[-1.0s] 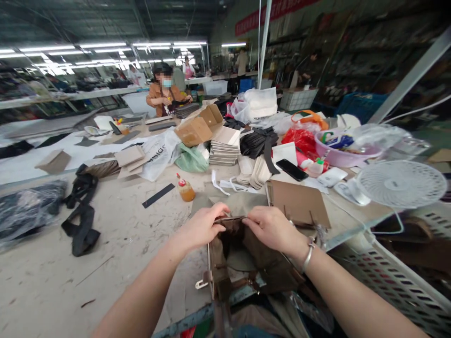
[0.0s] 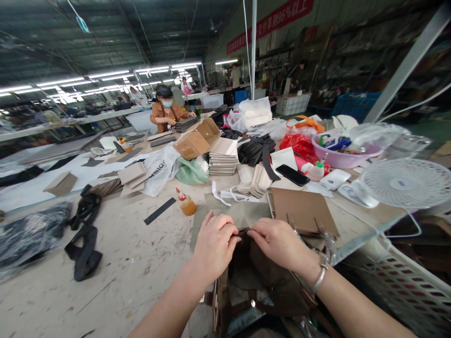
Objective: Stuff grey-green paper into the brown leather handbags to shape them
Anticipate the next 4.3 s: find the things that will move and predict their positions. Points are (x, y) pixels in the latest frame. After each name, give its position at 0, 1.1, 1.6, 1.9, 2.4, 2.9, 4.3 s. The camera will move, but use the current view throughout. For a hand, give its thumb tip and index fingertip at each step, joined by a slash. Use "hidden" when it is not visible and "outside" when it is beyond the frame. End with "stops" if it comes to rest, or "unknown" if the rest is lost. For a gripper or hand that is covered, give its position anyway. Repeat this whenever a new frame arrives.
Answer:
left hand: (237, 235)/(238, 237) (233, 241)/(233, 222) (234, 231)/(236, 236) (233, 229)/(234, 236) (234, 231)/(236, 238) (235, 230)/(237, 235) (235, 230)/(239, 233)
right hand: (250, 231)/(259, 240) (245, 229)/(250, 235) (245, 228)/(252, 235) (245, 232)/(247, 228) (243, 228)/(250, 233) stops

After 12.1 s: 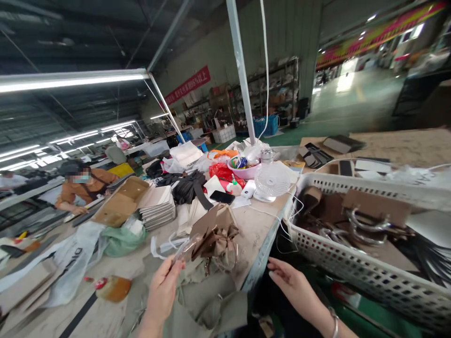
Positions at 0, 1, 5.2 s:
right hand: (272, 272)/(267, 260) (260, 278)/(255, 263) unknown

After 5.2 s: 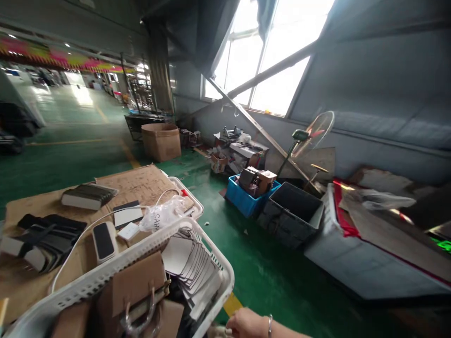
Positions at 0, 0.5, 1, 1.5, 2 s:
brown leather handbag with wrapped handles: (134, 289) (134, 289) (134, 289) (141, 284) (148, 264)
brown leather handbag with wrapped handles: (163, 321) (163, 321) (163, 321) outside outside

